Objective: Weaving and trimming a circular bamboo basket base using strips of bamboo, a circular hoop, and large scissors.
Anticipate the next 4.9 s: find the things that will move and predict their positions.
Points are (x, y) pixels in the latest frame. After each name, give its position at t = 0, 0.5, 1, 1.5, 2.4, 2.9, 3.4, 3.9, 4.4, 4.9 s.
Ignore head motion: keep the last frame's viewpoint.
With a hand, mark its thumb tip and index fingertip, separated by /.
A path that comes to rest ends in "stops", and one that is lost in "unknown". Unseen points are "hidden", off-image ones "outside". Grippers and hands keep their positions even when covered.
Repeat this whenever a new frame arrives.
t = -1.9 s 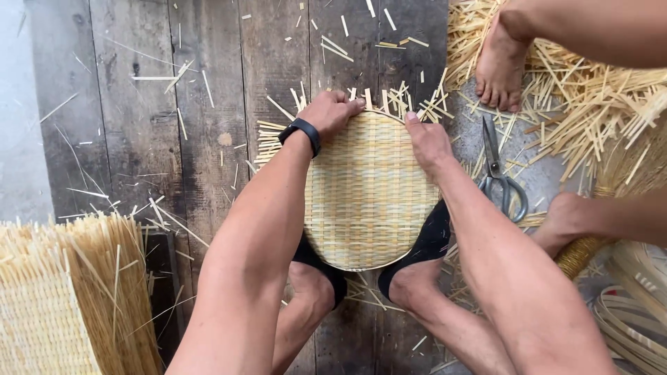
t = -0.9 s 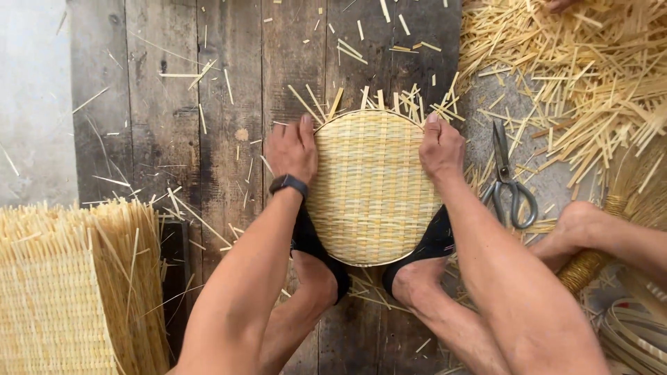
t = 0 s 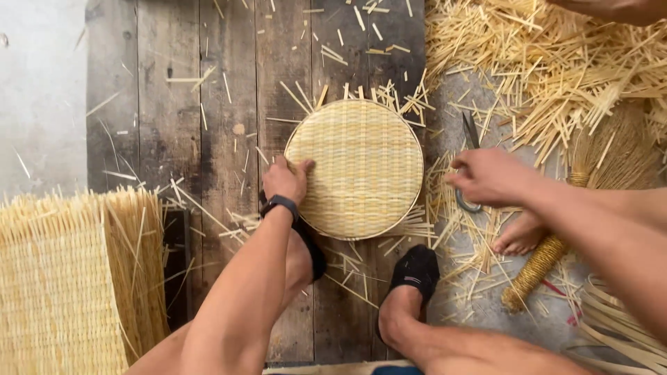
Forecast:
round woven bamboo basket: (354, 169) (361, 160) (371, 174) (361, 176) (359, 169) (360, 174) stops
round wooden mold with handles: hidden hidden (373, 174) (360, 175) (357, 169) (358, 172) stops
large metal scissors: (472, 146) (472, 146) (472, 146) (471, 164) (435, 163) (427, 158) (428, 158) (437, 160) (439, 172) (441, 171)
left hand: (312, 160)/(287, 163) (305, 139)/(289, 146) (257, 145)/(278, 159) (389, 137)/(321, 159) (391, 180)/(328, 141) (387, 195)/(339, 137) (383, 207)/(349, 138) (373, 213)/(361, 136) (375, 206)/(347, 138) (397, 190)/(341, 144)
right hand: (447, 179)/(457, 166) (421, 164)/(427, 163) (458, 160)/(432, 165) (461, 209)/(490, 191) (435, 178)/(458, 167) (426, 174)/(453, 162) (426, 171)/(452, 166) (439, 179)/(462, 165) (459, 185)/(464, 188) (443, 191)/(467, 177)

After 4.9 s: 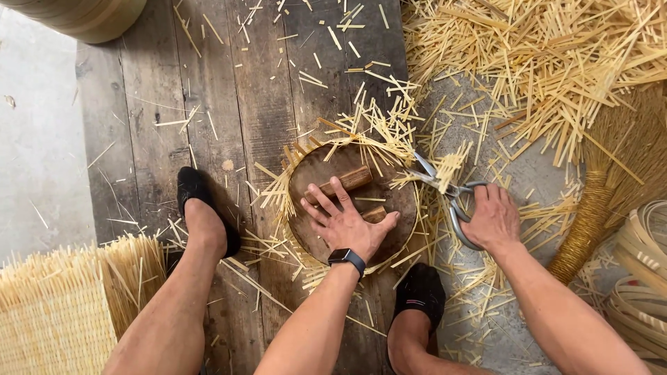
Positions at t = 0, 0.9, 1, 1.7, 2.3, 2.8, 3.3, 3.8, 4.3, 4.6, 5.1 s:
round woven bamboo basket: (353, 205) (351, 203) (352, 203) (356, 219) (358, 227) (349, 229) (347, 221) (346, 216) stops
round wooden mold with handles: (353, 205) (351, 203) (352, 203) (357, 219) (359, 226) (351, 229) (348, 221) (347, 216) stops
large metal scissors: (446, 187) (452, 176) (455, 185) (441, 187) (432, 184) (429, 208) (429, 189) (418, 193) (409, 181) (420, 182) (424, 187)
left hand: (396, 216)/(330, 177) (396, 217)/(330, 175) (395, 217)/(329, 176) (390, 249)/(350, 185) (384, 266)/(366, 192) (399, 222)/(331, 192) (393, 234)/(342, 180) (380, 246)/(349, 181) (363, 248)/(357, 190) (355, 246)/(364, 191) (354, 247)/(366, 195)
right hand: (450, 209)/(476, 191) (454, 194)/(471, 181) (458, 207)/(477, 190) (458, 198)/(464, 189) (439, 200)/(461, 181) (443, 204)/(451, 185) (435, 182)/(446, 177) (448, 193)/(449, 192) (422, 192)/(439, 172) (440, 209)/(446, 187) (434, 213)/(459, 211)

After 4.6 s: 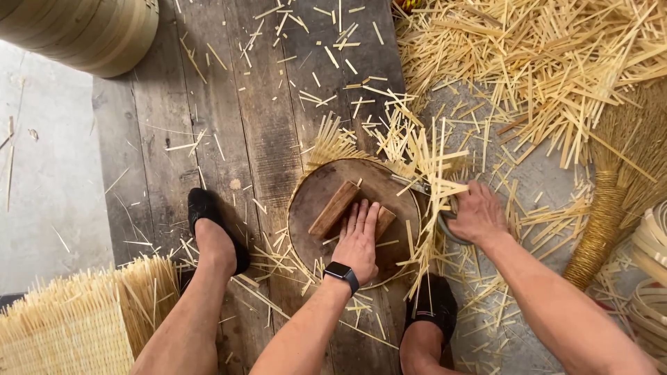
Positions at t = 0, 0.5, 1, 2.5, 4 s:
round woven bamboo basket: (354, 222) (355, 226) (352, 226) (356, 237) (351, 230)
round wooden mold with handles: (354, 222) (355, 226) (352, 226) (356, 237) (351, 230)
large metal scissors: (429, 191) (435, 196) (441, 199) (454, 216) (441, 171)
left hand: (368, 257)/(373, 202) (366, 258)/(375, 206) (361, 258)/(382, 218) (351, 277)/(376, 264) (338, 266)/(350, 273)
right hand: (452, 217)/(457, 194) (447, 221)/(472, 218) (449, 211)/(471, 209) (450, 220)/(468, 204) (452, 183)/(467, 182)

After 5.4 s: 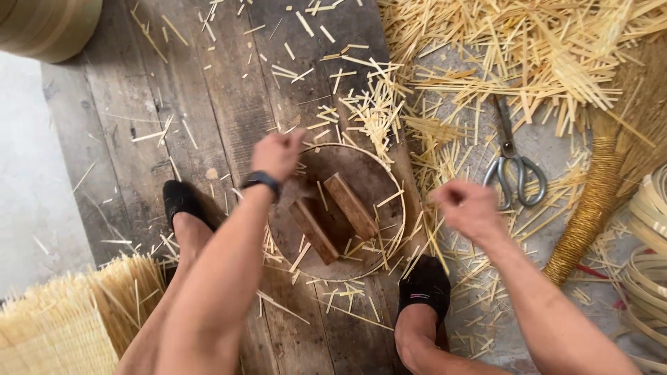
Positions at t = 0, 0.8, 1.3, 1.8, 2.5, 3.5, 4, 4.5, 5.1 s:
round woven bamboo basket: (337, 213) (335, 213) (342, 200) (338, 200) (299, 250) (261, 206) (247, 169) outside outside
round wooden mold with handles: (337, 213) (336, 214) (344, 199) (342, 195) (360, 200) (415, 246) hidden hidden (349, 219)
left hand: (306, 134)/(297, 150) (277, 232)/(277, 238) (323, 256)/(318, 262) (316, 247)/(313, 248) (324, 220)/(305, 182) (279, 243)/(292, 240) (279, 210)/(292, 207) (222, 157)/(214, 141) (183, 217)/(184, 213)
right hand: (439, 199)/(437, 199) (396, 237)/(401, 233) (406, 223)/(411, 219) (394, 212)/(414, 188) (344, 216)/(344, 191) (456, 252)/(452, 230) unknown

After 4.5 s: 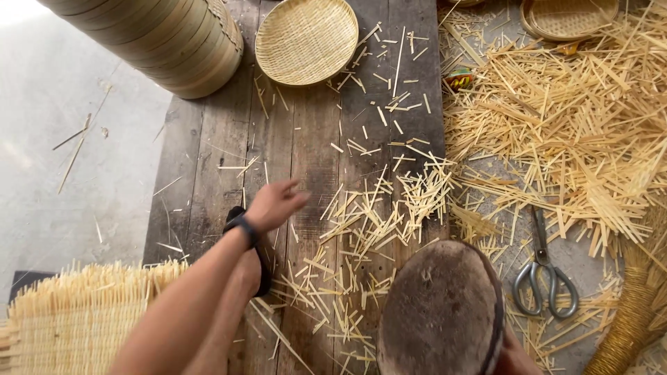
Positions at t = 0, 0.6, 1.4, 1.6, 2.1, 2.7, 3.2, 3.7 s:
round wooden mold with handles: hidden (386, 270) (369, 259) (369, 259) hidden hidden hidden hidden
square woven bamboo mat: hidden (63, 362) (59, 357) (157, 331) (371, 274) (374, 261) (373, 261) (377, 254)
left hand: (305, 186)/(296, 173) (251, 225)/(246, 223) (243, 232)/(245, 247) (239, 237)/(244, 256) (366, 350)/(388, 326) (312, 259)/(306, 252) (313, 259)/(308, 252) (366, 322)/(392, 270)

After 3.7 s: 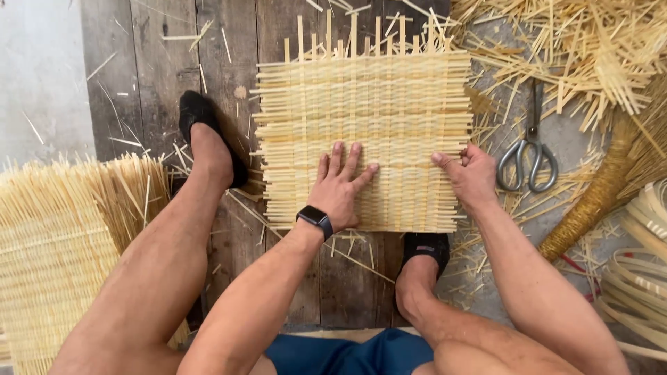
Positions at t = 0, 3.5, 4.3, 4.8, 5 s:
thin bamboo hoop: hidden (552, 98) (399, 137) (387, 116) (378, 126)
left hand: (350, 215)/(378, 161) (334, 87)/(363, 100) (283, 85)/(290, 110) (270, 95)/(284, 113) (284, 116)/(289, 116)
right hand: (435, 153)/(445, 146) outside (497, 77)/(477, 58) (499, 82)/(490, 56) (464, 117)/(470, 99)

